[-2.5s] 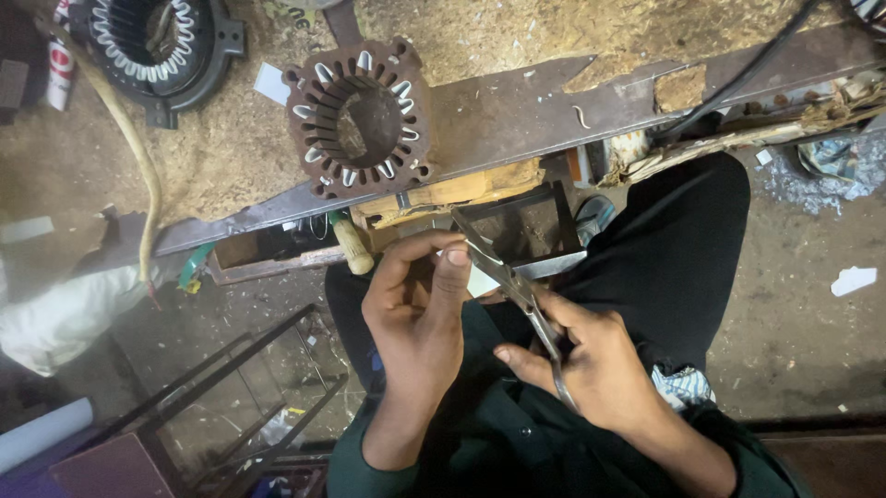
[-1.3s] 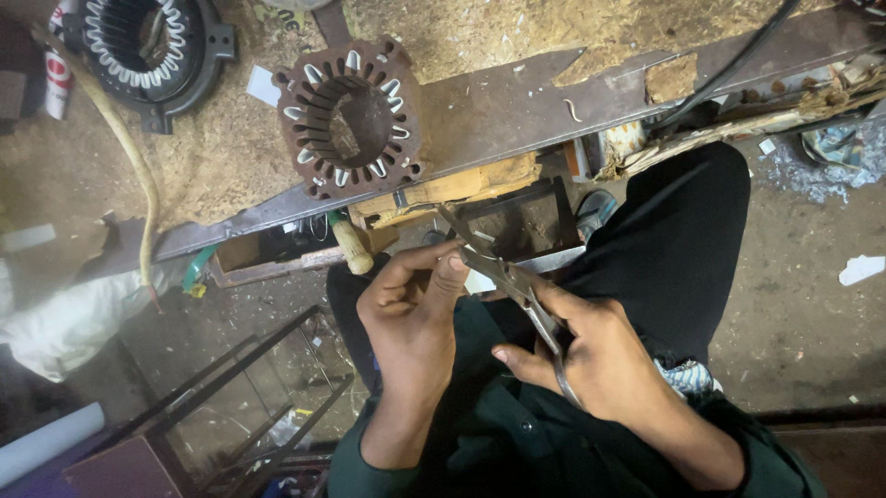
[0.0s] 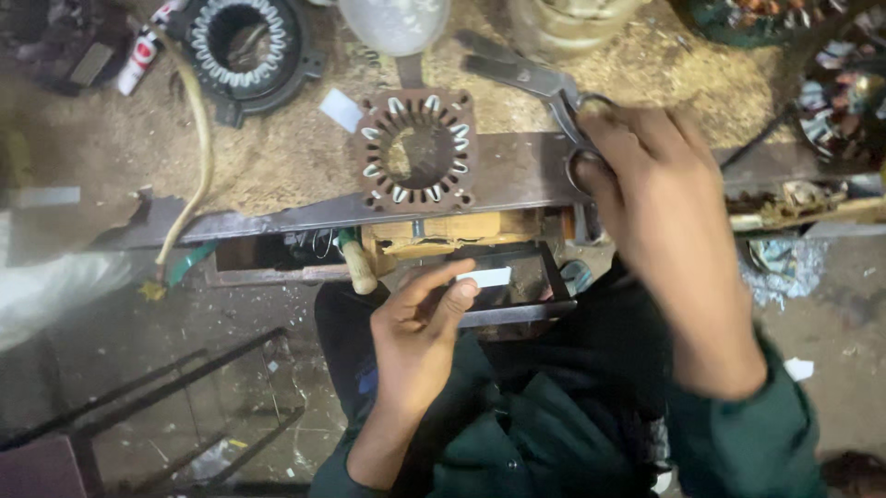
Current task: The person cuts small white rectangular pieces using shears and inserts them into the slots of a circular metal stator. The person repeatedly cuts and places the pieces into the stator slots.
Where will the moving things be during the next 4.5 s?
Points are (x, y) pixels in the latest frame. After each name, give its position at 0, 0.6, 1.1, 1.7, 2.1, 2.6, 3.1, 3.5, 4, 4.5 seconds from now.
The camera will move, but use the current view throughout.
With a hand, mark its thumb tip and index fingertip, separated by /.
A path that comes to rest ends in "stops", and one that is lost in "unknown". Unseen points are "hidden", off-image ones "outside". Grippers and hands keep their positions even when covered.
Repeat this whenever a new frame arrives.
rusty square stator marked SK: (417, 151) (417, 151) (417, 151) (417, 151) (417, 151) (428, 156) (460, 177) (478, 183) (481, 183) (485, 183)
small white insulation piece: (485, 278) (510, 284) (505, 297) (508, 294) (500, 283) (488, 174) (535, 214) (514, 202) hidden hidden
left hand: (471, 287)/(467, 263) (486, 295)/(490, 277) (483, 302)/(484, 287) (480, 300)/(486, 278) (471, 287)/(477, 267) (406, 142)/(383, 90) (448, 158)/(449, 106) (471, 178)/(498, 129) (479, 182)/(506, 138) (485, 180)/(511, 143)
right hand: (596, 170)/(596, 127) (536, 284)/(529, 272) (514, 310)/(516, 273) (501, 317)/(502, 271) (488, 298)/(491, 265) (473, 173)/(473, 154) (513, 202)/(518, 189) (524, 214)/(526, 203) (546, 220)/(534, 202) (551, 214)/(536, 211)

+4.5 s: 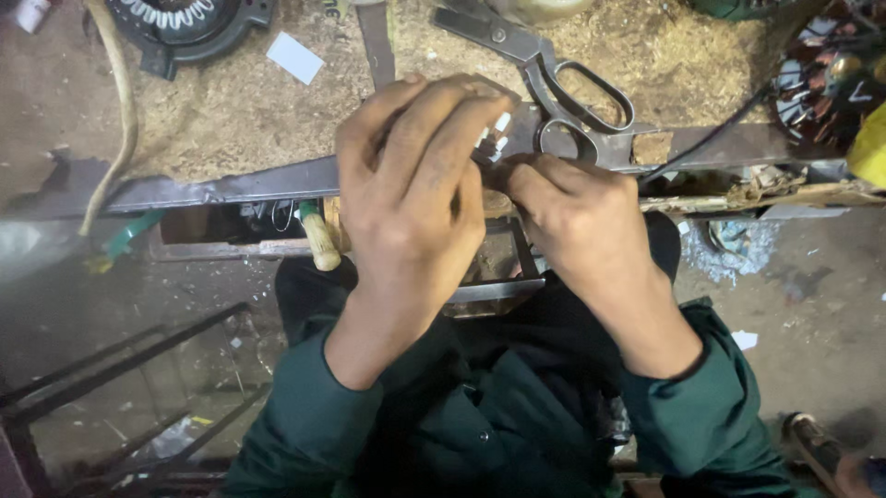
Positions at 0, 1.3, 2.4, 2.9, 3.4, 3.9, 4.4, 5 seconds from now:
rusty square stator marked SK: (457, 147) (453, 148) (455, 148) (449, 149) (449, 142) (475, 143) (487, 156) (467, 200)
left hand: (458, 143)/(488, 97) (447, 149)/(471, 104) (451, 153)/(471, 114) (424, 147)/(424, 95) (425, 144)/(428, 85) (455, 136)/(493, 61) (489, 210)/(512, 123) (413, 187)/(402, 166)
right hand: (529, 184)/(514, 180) (512, 199)/(528, 173) (503, 187)/(514, 169) (504, 185)/(510, 168) (504, 182)/(507, 168) (533, 180)/(574, 129) (453, 216)/(547, 92) (538, 182)/(533, 139)

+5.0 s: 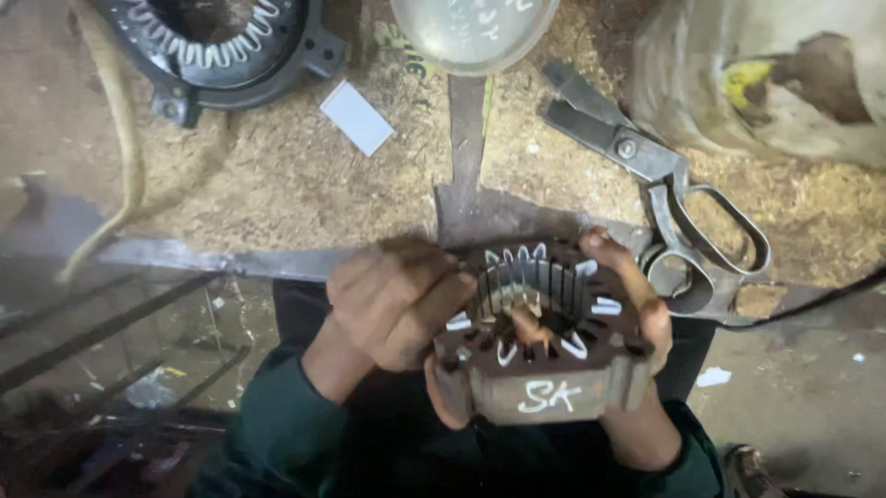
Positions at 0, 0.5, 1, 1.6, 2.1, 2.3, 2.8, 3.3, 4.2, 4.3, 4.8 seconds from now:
rusty square stator marked SK: (540, 332) (548, 319) (552, 319) (558, 317) (552, 322) (553, 320) (557, 321) (553, 316) (556, 323) (557, 323) (548, 288)
left hand: (474, 296)/(466, 270) (472, 300)/(458, 255) (485, 305)/(463, 253) (484, 311)/(458, 251) (475, 320)/(455, 260) (479, 297)/(461, 253) (481, 298)/(463, 251) (481, 318)/(455, 254) (478, 281)/(466, 251) (478, 286)/(466, 253) (469, 346)/(446, 245)
right hand: (634, 326)/(632, 237) (688, 274)/(589, 247) (683, 276)/(591, 251) (691, 271)/(594, 257) (682, 275)/(586, 254) (682, 274)/(584, 256) (684, 269)/(589, 252) (686, 264)/(595, 246) (686, 275)/(589, 252) (687, 278)/(592, 255) (536, 288)/(614, 228)

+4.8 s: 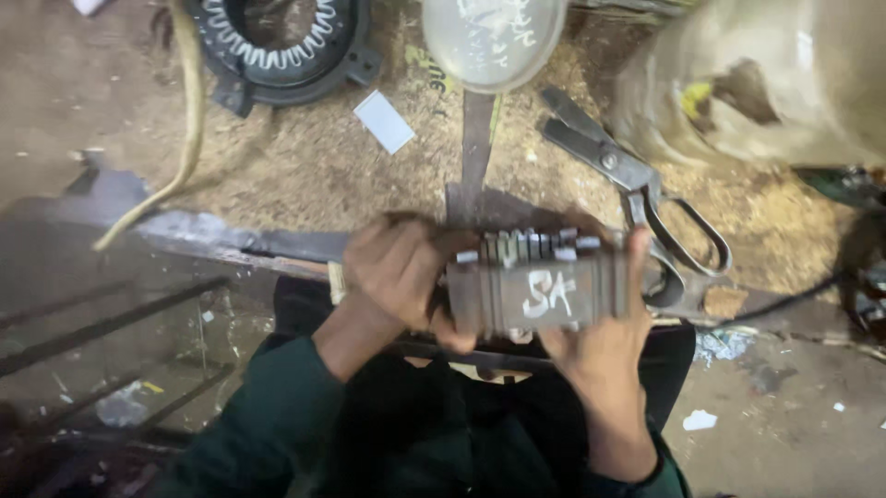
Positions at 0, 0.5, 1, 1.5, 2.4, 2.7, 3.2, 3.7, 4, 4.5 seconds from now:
rusty square stator marked SK: (540, 284) (519, 296) (524, 281) (530, 320) (534, 324) (533, 320) (527, 281) (519, 267) (521, 255) (539, 232)
left hand: (473, 324)/(453, 240) (452, 387)/(458, 253) (450, 353)/(471, 241) (484, 323)/(475, 300) (492, 304)/(488, 288) (489, 317)/(483, 286) (472, 336)/(470, 234) (442, 336)/(451, 234) (436, 323)/(429, 232) (461, 344)/(462, 228)
right hand: (526, 292)/(596, 234) (514, 325)/(652, 296) (507, 303)/(560, 262) (641, 304)/(568, 249) (630, 301)/(562, 267) (627, 297)/(566, 262) (507, 297)/(588, 243) (482, 290)/(633, 264) (475, 280)/(583, 257) (503, 282)/(611, 276)

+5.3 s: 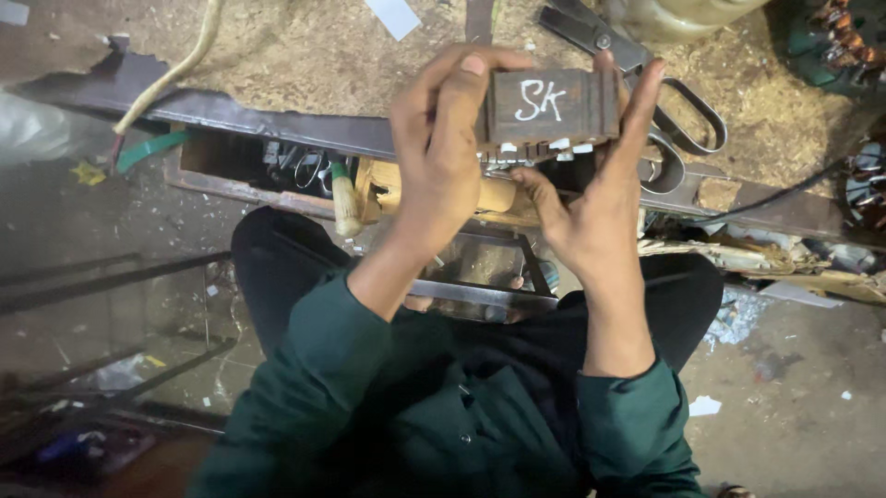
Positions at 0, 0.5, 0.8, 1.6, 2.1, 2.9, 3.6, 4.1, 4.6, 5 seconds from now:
large metal shears: (629, 65) (629, 65) (629, 65) (637, 75) (618, 267) (482, 276) (482, 283) (479, 282) (481, 282) (472, 280)
rusty square stator marked SK: (548, 111) (501, 69) (469, 91) (472, 108) stops
small white insulation piece: (393, 14) (393, 14) (393, 14) (358, 39) (350, 133) (436, 213) (433, 219) stops
left hand: (468, 65)/(508, 73) (412, 16)/(420, 30) (380, 22)/(364, 89) (373, 111)/(356, 77) (329, 192)/(351, 146) (460, 231)/(453, 216) (459, 239)/(446, 224) (458, 240)/(447, 223) (453, 241)/(443, 225) (437, 226)/(437, 222)
right hand: (512, 179)/(657, 89) (557, 147)/(562, 100) (556, 154)/(543, 98) (655, 158)/(676, 76) (544, 309)/(556, 249) (463, 330)/(476, 267) (470, 328)/(478, 271) (469, 324)/(479, 266) (468, 329)/(479, 268) (468, 324)/(475, 276)

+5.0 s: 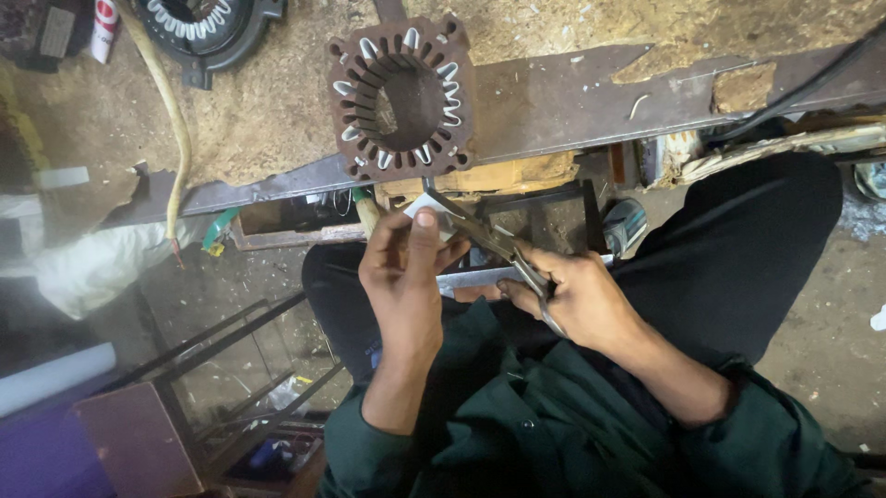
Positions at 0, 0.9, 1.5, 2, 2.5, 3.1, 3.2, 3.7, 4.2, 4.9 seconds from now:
large metal shears: (505, 249) (510, 253) (507, 248) (509, 247) (509, 245) (510, 243) (510, 244) (558, 257) outside outside
small white insulation piece: (428, 212) (437, 214) (446, 222) (461, 233) (465, 236) (470, 236) (471, 236) (490, 232) (484, 229) (517, 238)
left hand: (425, 218)/(432, 211) (437, 220)/(441, 209) (436, 224)/(426, 200) (440, 223)/(440, 208) (444, 224)/(443, 209) (447, 225)/(448, 212) (448, 224)/(447, 211) (467, 236)/(469, 222) (467, 248)/(464, 219) (492, 256)/(491, 237)
right hand: (508, 297)/(503, 246) (502, 310)/(496, 255) (503, 298)/(501, 243) (506, 298)/(502, 245) (508, 302)/(502, 250) (508, 292)/(506, 239) (509, 290)/(507, 239) (537, 302)/(548, 245) (640, 64)/(606, 13) (553, 225)/(541, 218)

